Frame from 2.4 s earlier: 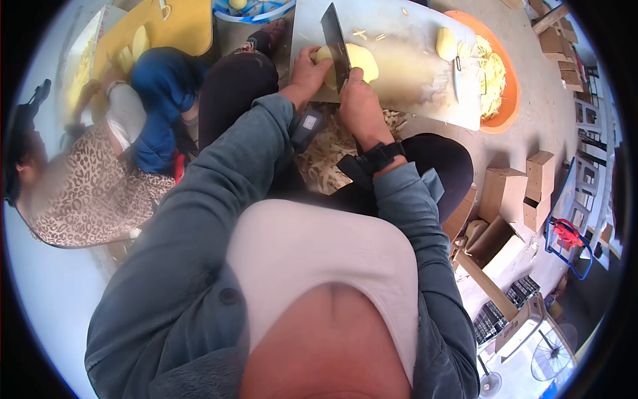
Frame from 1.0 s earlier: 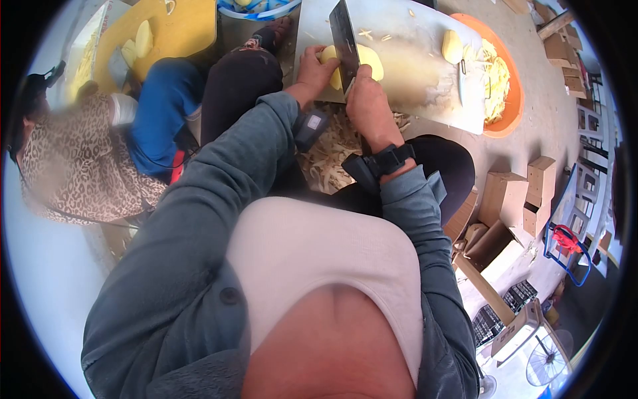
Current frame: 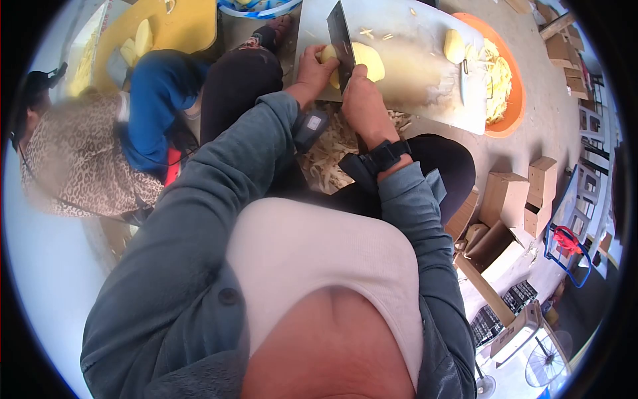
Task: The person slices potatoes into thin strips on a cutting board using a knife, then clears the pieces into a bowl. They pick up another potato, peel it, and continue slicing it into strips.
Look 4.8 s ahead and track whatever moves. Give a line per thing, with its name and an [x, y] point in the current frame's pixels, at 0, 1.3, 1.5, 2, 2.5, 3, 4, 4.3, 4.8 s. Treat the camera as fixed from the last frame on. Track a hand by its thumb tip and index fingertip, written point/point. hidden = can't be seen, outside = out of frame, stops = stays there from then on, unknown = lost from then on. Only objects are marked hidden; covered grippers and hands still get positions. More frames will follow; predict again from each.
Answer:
right hand: [352, 84]/[357, 79] [346, 77]/[349, 70] [341, 75]/[345, 69] [340, 82]/[343, 77] [350, 83]/[353, 77] [355, 86]/[358, 79] [351, 85]/[355, 74] [351, 89]/[355, 79] [347, 82]/[355, 75]

